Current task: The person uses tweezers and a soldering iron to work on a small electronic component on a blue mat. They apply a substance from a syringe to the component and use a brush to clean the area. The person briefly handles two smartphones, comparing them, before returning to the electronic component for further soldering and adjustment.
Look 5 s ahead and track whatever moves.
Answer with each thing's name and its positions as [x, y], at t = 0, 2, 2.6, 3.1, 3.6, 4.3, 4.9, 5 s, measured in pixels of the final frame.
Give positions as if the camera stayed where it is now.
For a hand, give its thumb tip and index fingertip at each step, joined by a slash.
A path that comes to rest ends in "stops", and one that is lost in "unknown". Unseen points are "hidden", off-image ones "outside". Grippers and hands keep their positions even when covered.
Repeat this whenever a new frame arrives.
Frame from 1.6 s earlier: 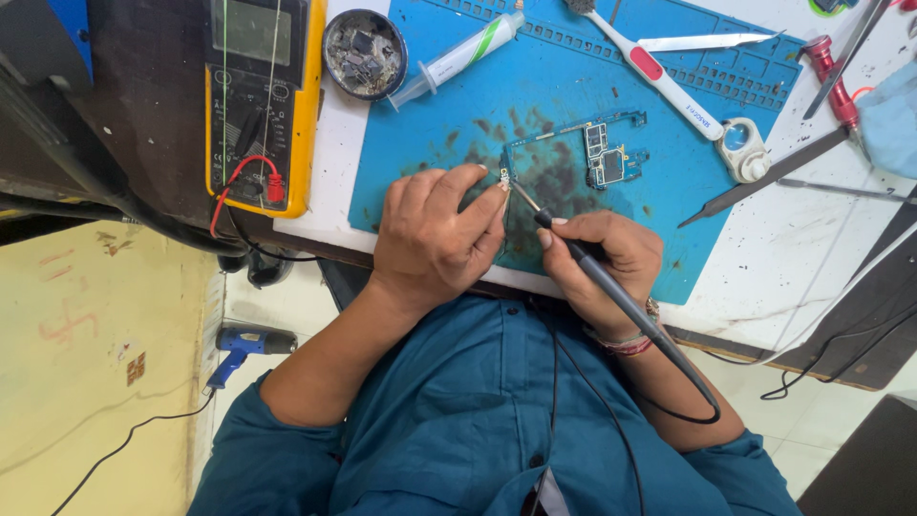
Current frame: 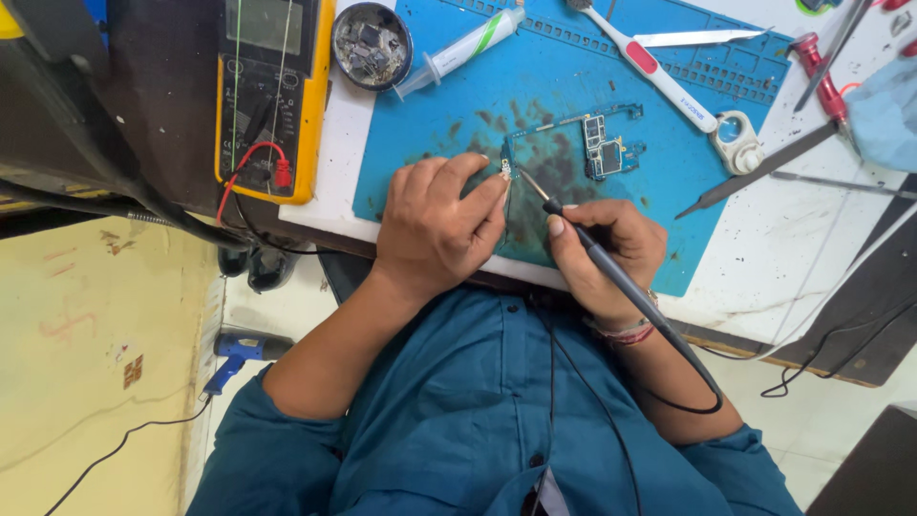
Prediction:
white and red toothbrush: [645, 60] [645, 60] [647, 42] [706, 52] [647, 196] [623, 204] [627, 202] [641, 203]
phone circuit board: [585, 138] [492, 171] [590, 139] [594, 125] [590, 107] [572, 94] [559, 85] [562, 86]
left hand: [498, 199]/[501, 179] [479, 288]/[472, 264] [507, 190]/[515, 129] [522, 193]/[518, 144] [526, 206]/[525, 169] stops
right hand: [558, 216]/[574, 214] [358, 24]/outside [667, 68]/[673, 51] [714, 72]/[710, 41] [626, 206]/[613, 183] [609, 215]/[589, 196] [612, 215]/[590, 193] [624, 214]/[605, 193]

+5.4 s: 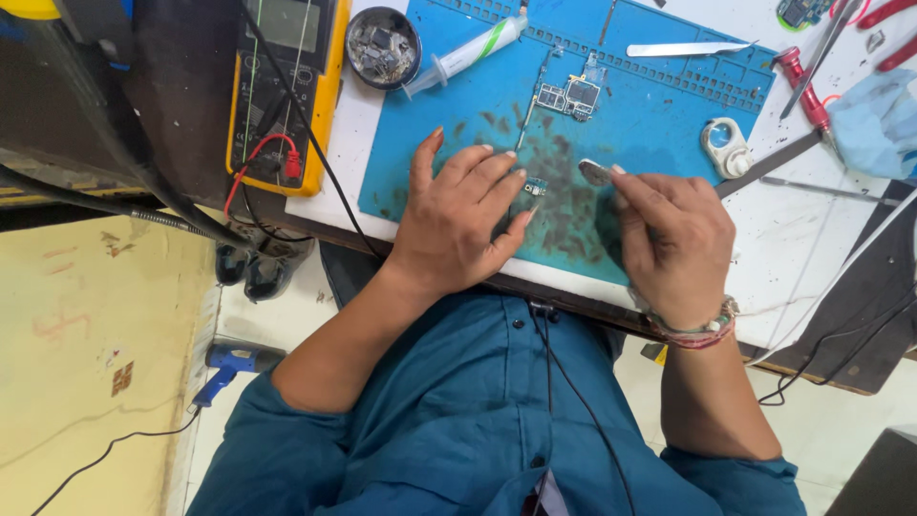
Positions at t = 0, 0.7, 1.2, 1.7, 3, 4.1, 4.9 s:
white and red toothbrush: [652, 204] [631, 206] [637, 215] [630, 225] [638, 240] [626, 234] [627, 236]
phone circuit board: [556, 100] [556, 103] [559, 106] [566, 111] [576, 117] stops
right hand: [628, 203]/[617, 176] [575, 206]/[558, 186] [583, 216]/[558, 191] [582, 222]/[559, 199] [585, 226]/[565, 204] stops

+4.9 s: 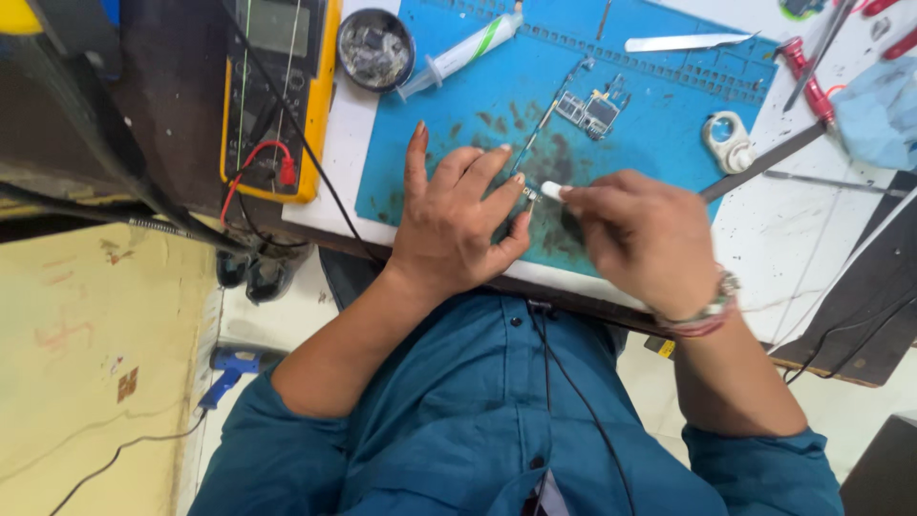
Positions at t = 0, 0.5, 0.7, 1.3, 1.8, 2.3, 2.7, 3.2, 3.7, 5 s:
white and red toothbrush: [630, 229] [626, 231] [625, 232] [623, 227] [628, 227] [625, 227] [785, 184] [790, 177] [794, 169] [794, 169]
phone circuit board: [572, 110] [574, 109] [574, 108] [573, 107] [575, 111] [576, 112] [572, 114] [612, 143] [607, 171] [592, 160]
metal tweezers: [820, 50] [820, 50] [820, 50] [820, 50] [820, 50] [820, 50] [820, 50] [830, 43] [861, 48] [603, 211]
left hand: [524, 215]/[518, 180] [524, 215]/[517, 180] [524, 215]/[517, 181] [525, 215]/[517, 181] [526, 215]/[518, 181] [526, 214]/[518, 180] [545, 220]/[506, 158] [544, 208]/[548, 150] [527, 207]/[537, 157] [508, 207]/[510, 180]
right hand: [587, 214]/[567, 201] [577, 214]/[557, 201] [574, 218]/[551, 201] [575, 213]/[553, 193] [576, 211]/[553, 192] [578, 216]/[558, 195] [764, 164]/[756, 150] [783, 104]/[806, 111] [881, 100]/[865, 99] [558, 198]/[568, 189]

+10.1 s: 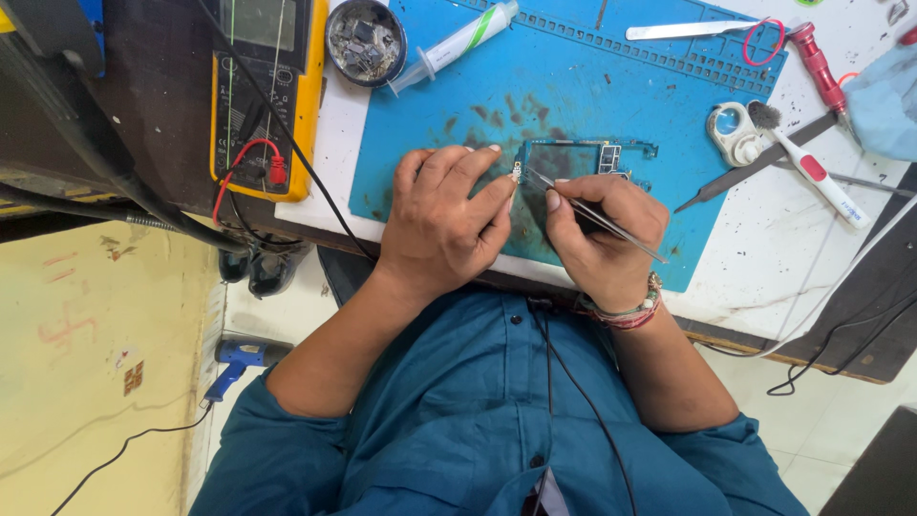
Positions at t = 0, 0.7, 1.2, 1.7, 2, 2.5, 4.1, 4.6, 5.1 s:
phone circuit board: [595, 153] [596, 154] [596, 153] [597, 152] [595, 152] [597, 151] hidden hidden [556, 127]
metal tweezers: [599, 216] [599, 217] [597, 219] [597, 216] [597, 216] [611, 211] outside stops
left hand: [506, 203]/[507, 175] [507, 204]/[509, 176] [507, 203]/[509, 176] [507, 203]/[509, 176] [506, 204]/[510, 176] [512, 201]/[514, 164] [511, 192]/[509, 162] [507, 194]/[507, 157] [543, 311]/[558, 289]
right hand: [556, 193]/[565, 188] [556, 195]/[565, 190] [555, 194]/[564, 188] [556, 195]/[564, 187] [555, 193]/[564, 188] [573, 183]/[586, 177] unknown

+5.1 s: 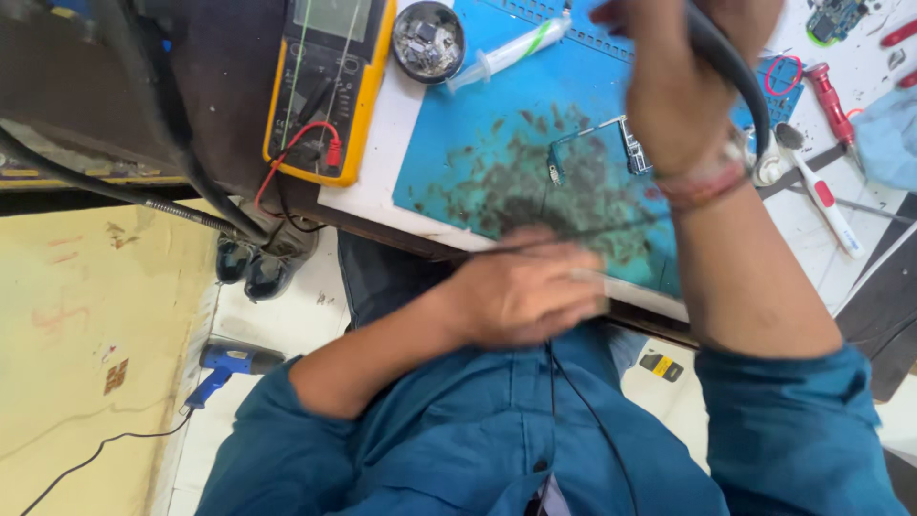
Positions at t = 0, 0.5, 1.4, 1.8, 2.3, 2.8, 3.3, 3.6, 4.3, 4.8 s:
black soldering iron: [702, 36] [665, 159] [666, 259] [649, 266] [644, 267] [653, 266] [649, 266] [671, 230] outside outside
phone circuit board: [619, 139] [619, 139] [642, 126] [648, 121] [670, 117] [719, 119] [733, 139] [733, 148] [527, 96] [527, 96]
left hand: [580, 313]/[598, 292] [540, 218]/[538, 201] [544, 215]/[550, 187] [544, 214]/[557, 181] [546, 211]/[557, 179] [558, 213]/[571, 177] [554, 220]/[568, 184] [554, 218]/[571, 180] [510, 314]/[496, 309] [514, 309]/[507, 302]
right hand: [659, 8]/[645, 6] [630, 137]/[635, 125] [632, 228]/[640, 215] [605, 230]/[621, 227] [602, 228]/[615, 227] [606, 226]/[618, 224] [604, 227]/[616, 223] [629, 168]/[645, 159] outside outside

